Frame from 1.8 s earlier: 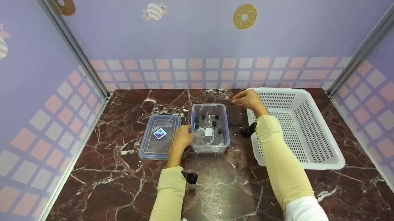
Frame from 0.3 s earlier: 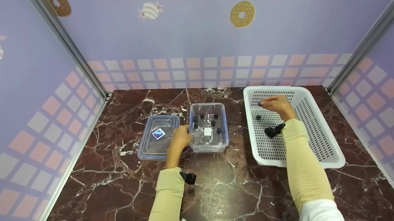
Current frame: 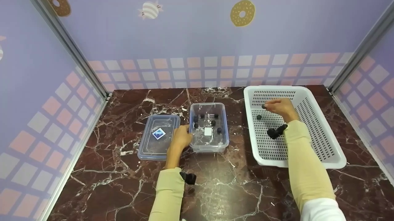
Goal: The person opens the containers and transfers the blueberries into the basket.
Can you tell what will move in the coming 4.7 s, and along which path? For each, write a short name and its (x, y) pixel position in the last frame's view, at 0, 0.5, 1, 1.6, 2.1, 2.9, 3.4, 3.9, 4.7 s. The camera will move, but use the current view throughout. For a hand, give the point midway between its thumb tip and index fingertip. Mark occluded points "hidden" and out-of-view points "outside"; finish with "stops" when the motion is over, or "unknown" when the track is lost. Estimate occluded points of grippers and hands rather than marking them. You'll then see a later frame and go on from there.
dark blueberry: (263, 106) (266, 112) (266, 115) (266, 117) stops
right hand: (263, 102) (265, 108) (265, 111) (265, 113) (265, 112) (266, 100) (260, 92) (247, 89) (223, 96)

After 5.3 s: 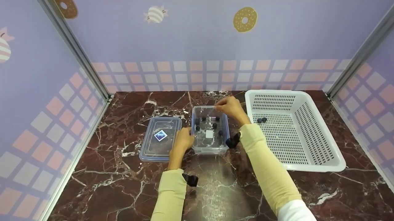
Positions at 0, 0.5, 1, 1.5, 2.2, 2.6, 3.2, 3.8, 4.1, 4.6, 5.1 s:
right hand: (213, 104) (207, 110) (204, 114) (204, 118) (201, 124) (201, 126) (199, 127) (197, 131) (197, 132) (197, 130) (200, 127)

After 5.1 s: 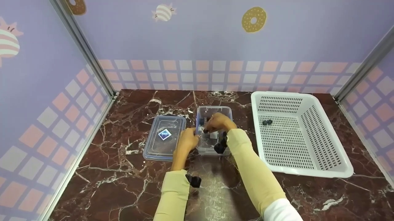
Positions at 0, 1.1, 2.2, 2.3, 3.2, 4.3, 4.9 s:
dark blueberry: (205, 131) (217, 120) (237, 113) (239, 112) (257, 111) (269, 122) (269, 127)
right hand: (205, 127) (216, 115) (235, 108) (237, 107) (256, 106) (266, 118) (266, 124)

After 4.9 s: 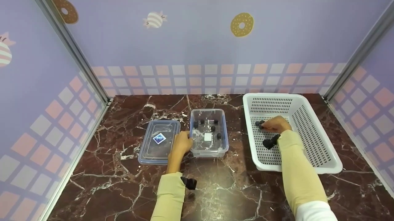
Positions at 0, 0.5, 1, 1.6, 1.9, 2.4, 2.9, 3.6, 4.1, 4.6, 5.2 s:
right hand: (259, 124) (260, 125) (261, 121) (258, 107) (252, 102) (237, 102) (225, 106) (213, 115) (211, 119) stops

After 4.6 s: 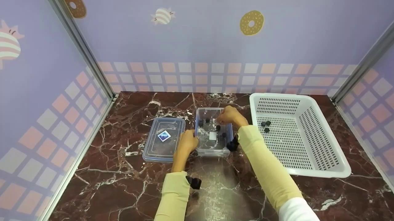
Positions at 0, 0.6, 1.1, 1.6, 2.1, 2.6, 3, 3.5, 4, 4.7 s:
dark blueberry: (218, 128) (218, 128) (218, 128) (217, 127) (216, 126) (215, 125) (215, 120) (219, 115) (223, 112) (235, 107)
right hand: (218, 119) (216, 120) (216, 118) (215, 116) (214, 119) (214, 120) (213, 116) (218, 111) (221, 109) (234, 104)

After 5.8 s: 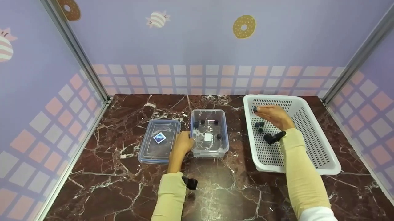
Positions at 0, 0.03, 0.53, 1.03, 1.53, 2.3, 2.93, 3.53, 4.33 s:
dark blueberry: (255, 110) (255, 111) (261, 117) (266, 126) (266, 130) (267, 130) (264, 128) (264, 128) hidden
right hand: (254, 107) (255, 107) (260, 115) (263, 123) (264, 126) (265, 127) (265, 128) (265, 122) (228, 110)

